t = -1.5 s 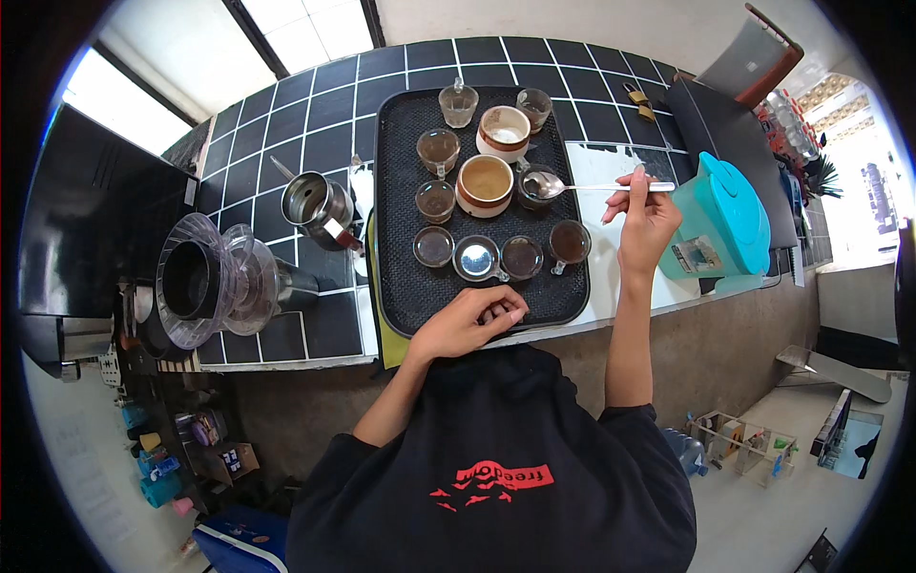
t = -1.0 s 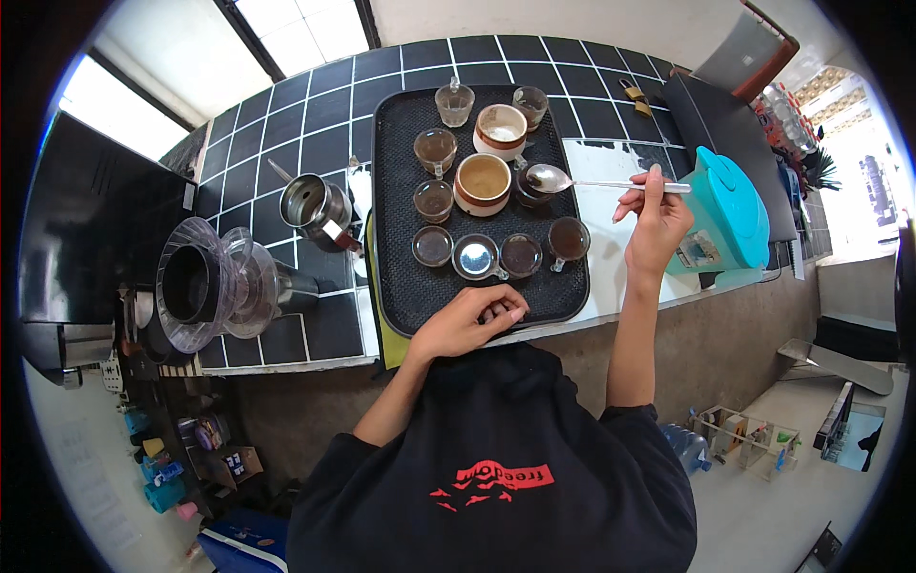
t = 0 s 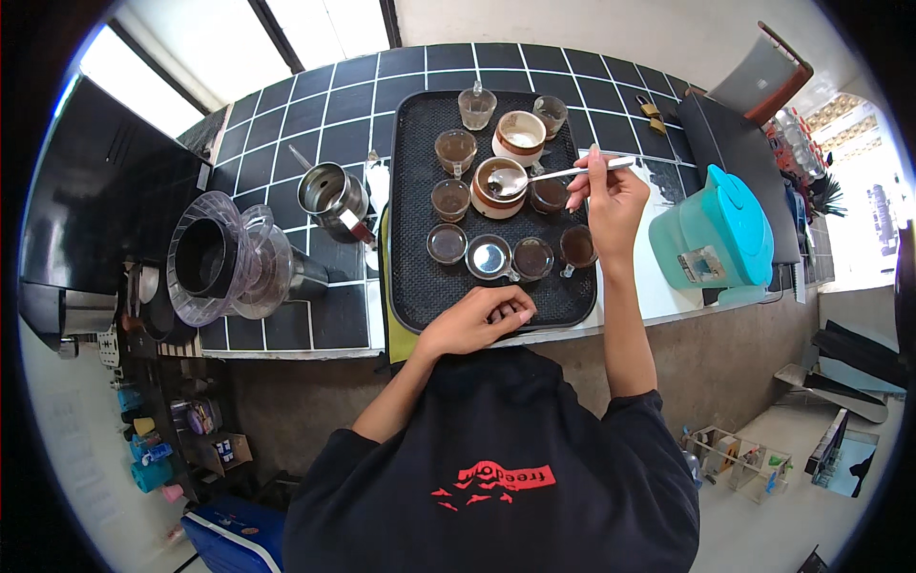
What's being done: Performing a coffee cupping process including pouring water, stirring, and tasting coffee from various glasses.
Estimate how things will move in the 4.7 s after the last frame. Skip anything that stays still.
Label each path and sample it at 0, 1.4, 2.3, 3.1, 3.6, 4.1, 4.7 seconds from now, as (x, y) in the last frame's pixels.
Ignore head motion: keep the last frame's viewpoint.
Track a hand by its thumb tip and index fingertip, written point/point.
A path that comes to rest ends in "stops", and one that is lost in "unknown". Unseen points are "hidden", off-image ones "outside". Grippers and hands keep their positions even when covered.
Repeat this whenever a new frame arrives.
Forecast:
long metal spoon: (563, 173) (543, 172) (609, 165) (271, 174) (223, 238) (235, 236) (235, 220)
left hand: (527, 316)/(532, 312) (524, 317)/(528, 312) (323, 419)/(324, 395) (215, 305)/(181, 238) (229, 287)/(220, 226) (207, 274)/(218, 233) (201, 268)/(215, 230)
right hand: (594, 151)/(577, 164) (565, 158)/(554, 169) (661, 158)/(637, 165) (303, 55)/(299, 118) (228, 229)/(228, 220) (237, 214)/(239, 216) (238, 177)/(247, 202)

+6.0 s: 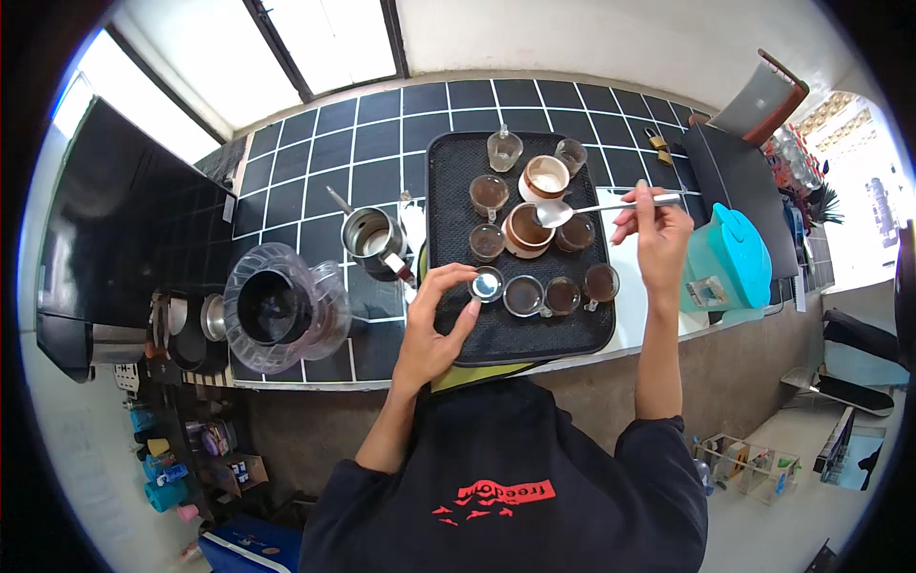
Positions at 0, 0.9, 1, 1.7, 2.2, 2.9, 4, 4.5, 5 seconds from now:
long metal spoon: (607, 206) (585, 205) (586, 206) (571, 219) stops
left hand: (472, 305)/(472, 276) (494, 308)/(477, 264) (494, 309)/(477, 265) (499, 314)/(484, 266) (496, 311)/(485, 267) (493, 311)/(485, 270) (498, 310)/(474, 256) stops
right hand: (640, 186)/(623, 201) (611, 186)/(597, 198) (613, 186)/(599, 198) (586, 202)/(575, 214) (592, 204)/(579, 219) stops

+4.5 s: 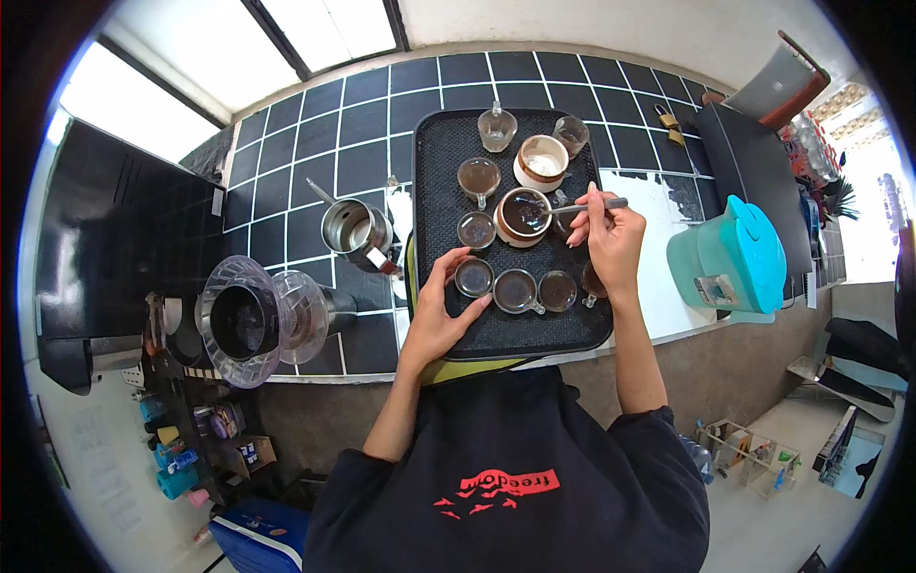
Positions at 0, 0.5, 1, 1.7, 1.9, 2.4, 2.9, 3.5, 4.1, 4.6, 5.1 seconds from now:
long metal spoon: (571, 209) (574, 208) (608, 212) (608, 234) (559, 232) (530, 219) (524, 217) (517, 217) (515, 217) (519, 217) (524, 216)
left hand: (488, 301)/(468, 248) (489, 302)/(468, 248) (479, 306)/(457, 251) (454, 342)/(442, 302) (461, 339)/(453, 294) (489, 306)/(462, 234) (495, 293)/(450, 213) unknown
right hand: (592, 191)/(577, 207) (596, 194)/(582, 205) (639, 215)/(625, 211) (663, 242)/(634, 240) (618, 226)/(591, 232) (555, 196)/(547, 213) (546, 197)/(539, 209) (533, 198)/(530, 211) (534, 197)/(530, 209) unknown

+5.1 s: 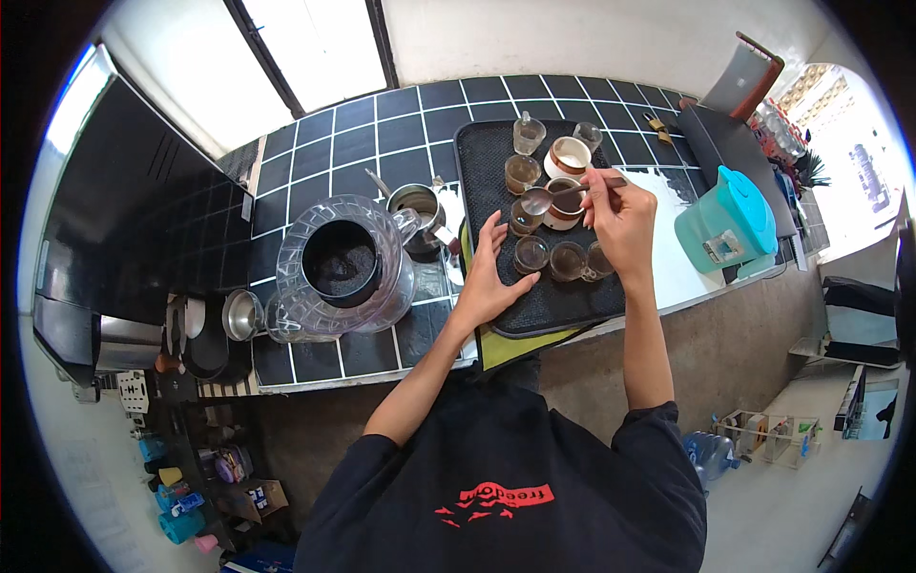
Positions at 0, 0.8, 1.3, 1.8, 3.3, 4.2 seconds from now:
long metal spoon: (574, 191) (636, 164) (533, 148) (440, 216) (435, 225) (684, 203)
left hand: (537, 278)/(496, 211) (531, 292)/(498, 228) (472, 438)/(469, 397) (368, 355)/(319, 297) (329, 370)/(296, 331) (516, 304)/(500, 264)
right hand: (589, 173)/(581, 183) (701, 153)/(668, 161) (660, 108)/(607, 124) (463, 163)/(454, 189) (466, 182)/(456, 190) (738, 205)/(712, 205)

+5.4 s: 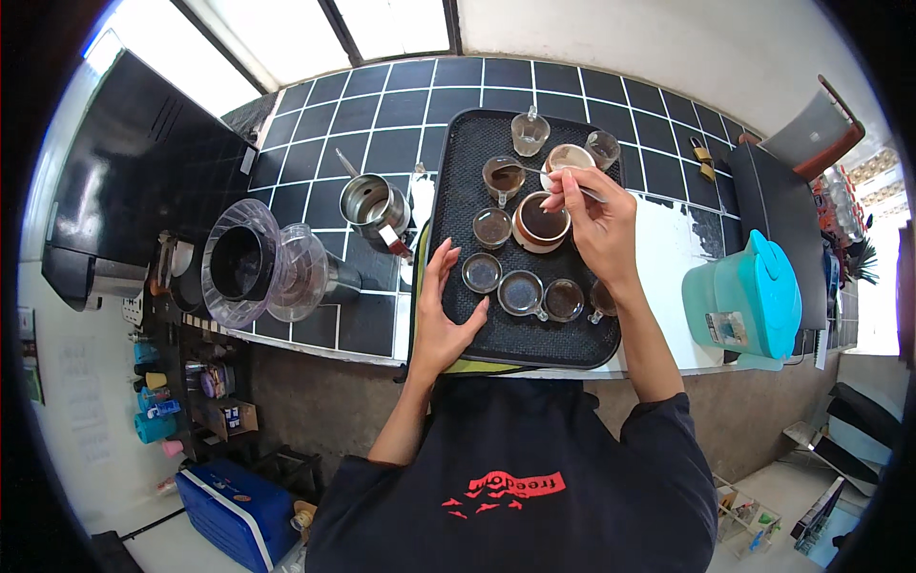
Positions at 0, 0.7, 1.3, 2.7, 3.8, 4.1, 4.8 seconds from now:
long metal spoon: (538, 172) (534, 174) (529, 166) (540, 153) (532, 157) stops
left hand: (484, 304)/(447, 240) (493, 300)/(453, 234) (494, 299)/(461, 231) (494, 295)/(466, 232) stops
right hand: (562, 181)/(551, 177) (539, 178)/(533, 172) (534, 163)/(527, 160) (551, 126)/(546, 147) (538, 137)/(537, 145) stops

